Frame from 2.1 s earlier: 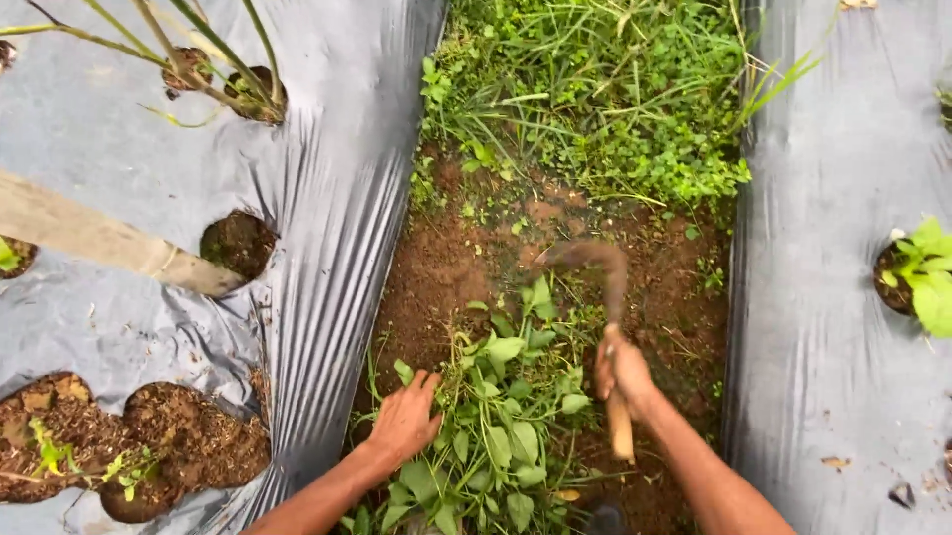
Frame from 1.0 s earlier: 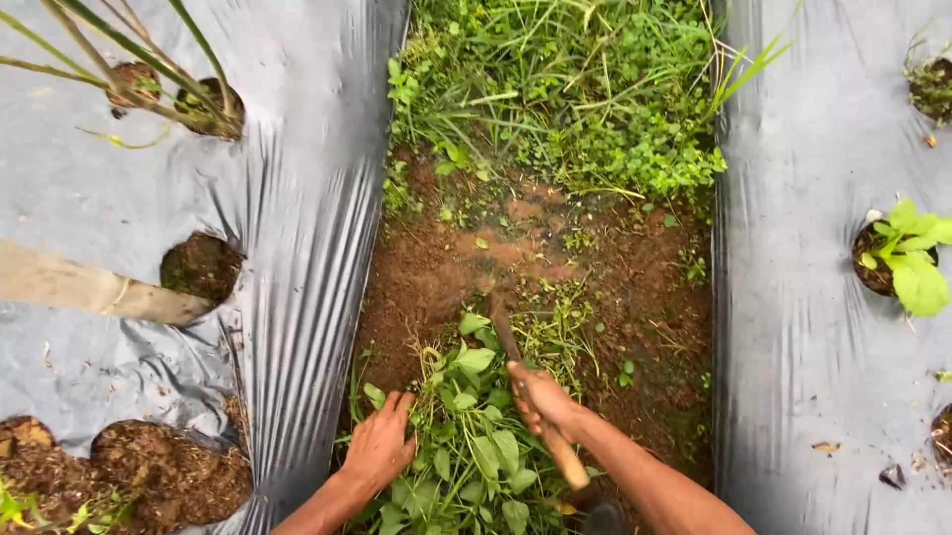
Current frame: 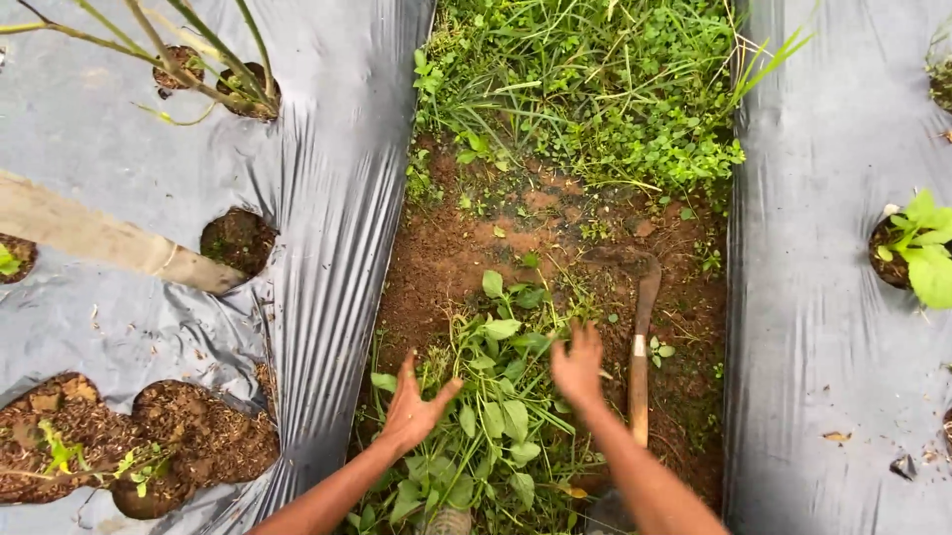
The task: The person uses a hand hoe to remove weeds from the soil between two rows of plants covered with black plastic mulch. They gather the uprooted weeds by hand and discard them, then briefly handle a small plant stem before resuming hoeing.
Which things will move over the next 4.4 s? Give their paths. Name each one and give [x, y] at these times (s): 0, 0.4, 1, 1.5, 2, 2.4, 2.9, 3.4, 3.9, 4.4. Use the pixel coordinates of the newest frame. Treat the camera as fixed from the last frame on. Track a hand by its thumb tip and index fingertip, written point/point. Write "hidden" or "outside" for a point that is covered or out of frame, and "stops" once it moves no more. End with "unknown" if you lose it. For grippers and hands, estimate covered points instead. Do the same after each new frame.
bunch of uprooted weeds and grass: [483, 413] [468, 394] [571, 447] [561, 498] outside stops
leafy branching plant stem with roots: hidden hidden hidden [601, 274] [575, 332] [604, 453] [625, 430] [538, 368] [496, 357] [512, 322]
left hand: [460, 383]/[407, 347] [476, 382]/[444, 353] [574, 366]/[518, 267] [566, 350]/[508, 259] [522, 374]/[529, 295] [577, 440]/[554, 340] [570, 439]/[545, 339] [552, 362]/[553, 324] [484, 301]/[503, 275] [513, 295]/[512, 240]
right hand: [550, 337]/[577, 317] [484, 361]/[499, 346] [662, 339]/[692, 291] [610, 399]/[609, 357] [650, 331]/[655, 288] [638, 369]/[642, 370] [667, 325]/[686, 358] [649, 378]/[641, 345] [583, 417]/[574, 379] [590, 350]/[571, 333]

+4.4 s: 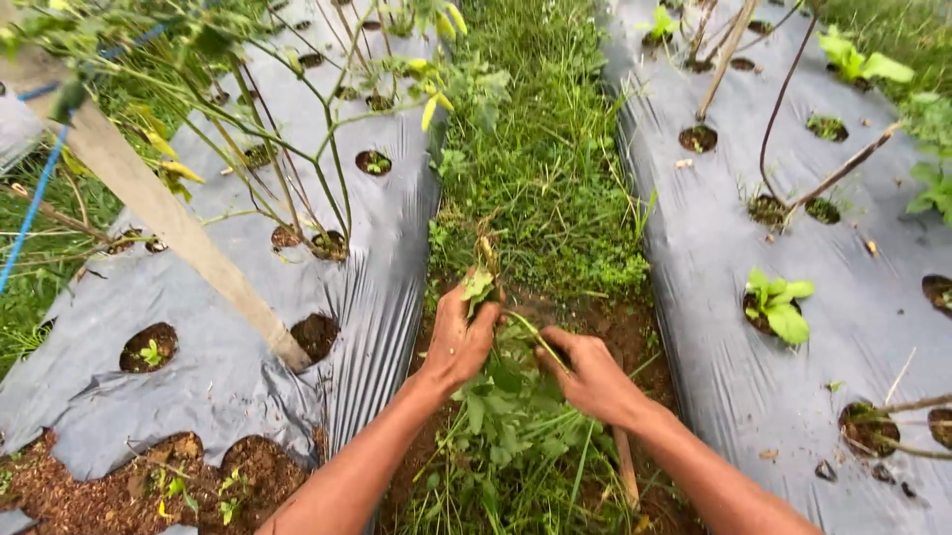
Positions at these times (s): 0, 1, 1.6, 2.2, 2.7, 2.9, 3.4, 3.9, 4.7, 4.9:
leafy branching plant stem with roots: [494, 339] [483, 329] [501, 331] [520, 355] [512, 370] [516, 365] [500, 357] [542, 370] [505, 356] [509, 359]
left hand: [491, 313]/[491, 298] [455, 278]/[447, 270] [479, 290]/[467, 277] [527, 322]/[524, 330] [512, 334]/[502, 348] [515, 332]/[504, 329] [496, 305]/[495, 307] [561, 342]/[551, 338] [523, 306]/[516, 309] [527, 312]/[523, 314]
right hand: [546, 362]/[534, 356] [545, 366]/[540, 322] [539, 358]/[526, 352] [552, 318]/[537, 303] [590, 297]/[563, 298] [614, 288]/[580, 279] [689, 269]/[652, 261] [557, 309]/[548, 309] [549, 349]/[533, 354] [558, 341]/[534, 349]

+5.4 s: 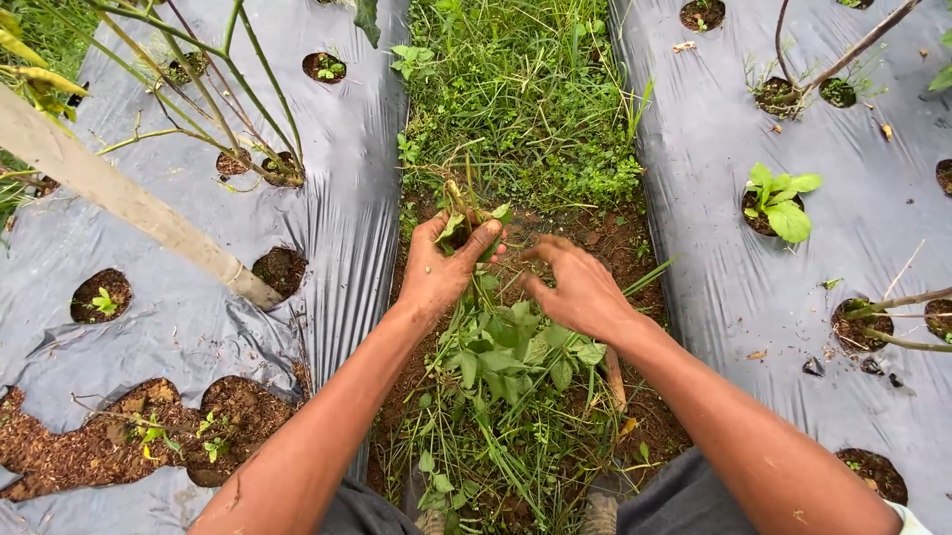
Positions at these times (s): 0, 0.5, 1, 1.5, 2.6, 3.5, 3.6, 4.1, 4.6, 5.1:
leafy branching plant stem with roots: [480, 282] [488, 294] [482, 281] [487, 277] [519, 281] [500, 296] [496, 295] [429, 235] [461, 250] [476, 258]
left hand: [493, 223]/[488, 224] [514, 233]/[508, 242] [511, 234]/[508, 226] [517, 222]/[516, 220] [501, 233]/[506, 248] [498, 232]/[498, 231] [497, 235]/[498, 242] [380, 174]/[391, 177] [425, 182]/[423, 183] [443, 187]/[445, 187]
right hand: [530, 282]/[523, 258] [540, 248]/[528, 236] [508, 264]/[498, 258] [550, 249]/[521, 252] [519, 258]/[526, 220] [497, 256]/[496, 243] [505, 254]/[499, 248] [542, 299]/[534, 291] [488, 271]/[482, 270] [512, 267]/[492, 289]

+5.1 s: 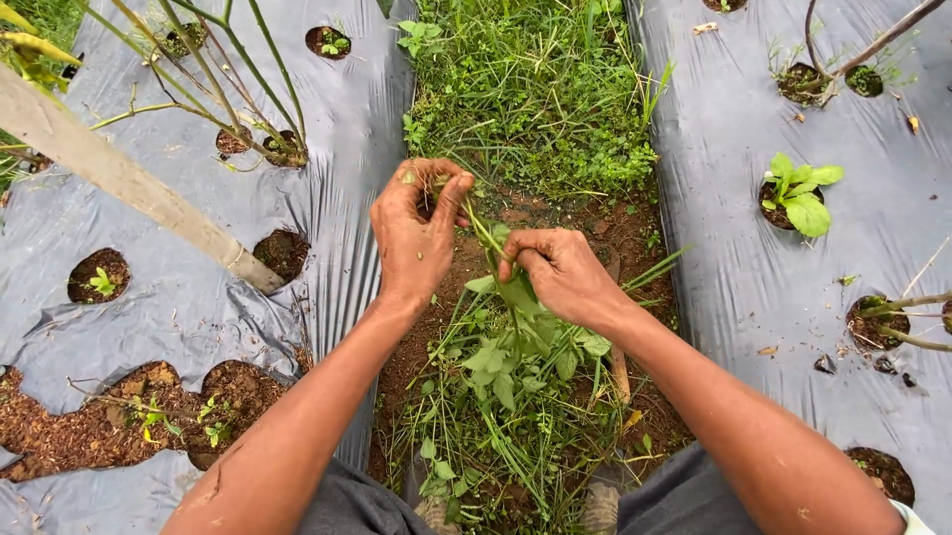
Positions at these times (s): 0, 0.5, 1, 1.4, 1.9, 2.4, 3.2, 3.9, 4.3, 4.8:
leafy branching plant stem with roots: [488, 245] [464, 242] [469, 255] [467, 248] [482, 245] [503, 237] [481, 239] [498, 243] [511, 248] [485, 240]
left hand: [456, 170]/[458, 169] [437, 167]/[437, 158] [451, 173]/[449, 163] [434, 161]/[431, 160] [462, 169]/[450, 169] [470, 168]/[452, 175] [432, 157]/[417, 167] [484, 220]/[468, 194] [502, 221]/[497, 220] [500, 228]/[495, 229]
right hand: [524, 255]/[504, 277] [533, 254]/[518, 201] [498, 282]/[490, 284] [513, 263]/[493, 263] [480, 283]/[480, 276] [523, 261]/[503, 273] [497, 277]/[494, 265] [514, 250]/[505, 249] [542, 245]/[519, 259] [513, 254]/[511, 249]

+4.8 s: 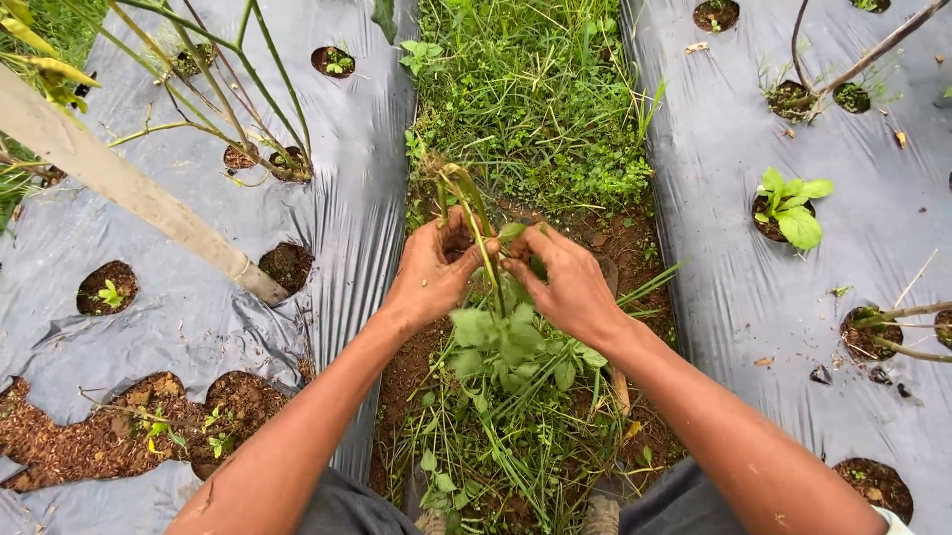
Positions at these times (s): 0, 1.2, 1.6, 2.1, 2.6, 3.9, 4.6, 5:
leafy branching plant stem with roots: [485, 253] [439, 225] [412, 209] [432, 212] [449, 214] [501, 232] [421, 187] [469, 190]
left hand: [499, 241]/[495, 242] [431, 192]/[439, 184] [406, 181]/[412, 173] [413, 189]/[415, 182] [431, 181]/[432, 182] [508, 235]/[507, 225] [419, 176]/[422, 164] [500, 241]/[497, 237]
right hand: [512, 267]/[510, 261] [503, 283]/[484, 282] [541, 266]/[520, 281] [469, 300]/[463, 282] [494, 283]/[474, 285] [554, 233]/[527, 244] [497, 298]/[489, 299] [508, 273]/[499, 283]

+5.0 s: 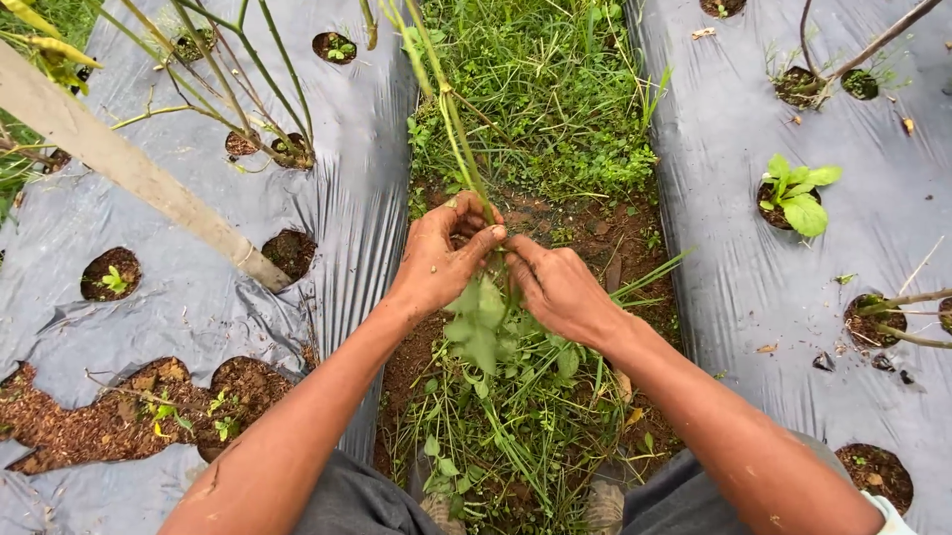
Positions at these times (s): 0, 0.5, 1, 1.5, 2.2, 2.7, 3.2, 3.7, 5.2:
leafy branching plant stem with roots: [473, 178] [470, 176] [483, 155] [506, 156] [501, 172] [478, 162] [427, 143] [419, 146] [376, 149]
left hand: [504, 230]/[501, 225] [496, 220]/[499, 218] [483, 206]/[496, 197] [492, 225]/[514, 209] [497, 224]/[516, 209] [493, 216]/[509, 200] [467, 192]/[471, 184] [451, 181]/[455, 173] [480, 195]/[472, 200]
right hand: [512, 262]/[503, 272] [534, 261]/[504, 265] [528, 265]/[499, 282] [506, 256]/[521, 204] [545, 272]/[521, 266] [509, 269]/[499, 245] [523, 310]/[513, 303] [522, 300]/[510, 307] [515, 287]/[524, 290]

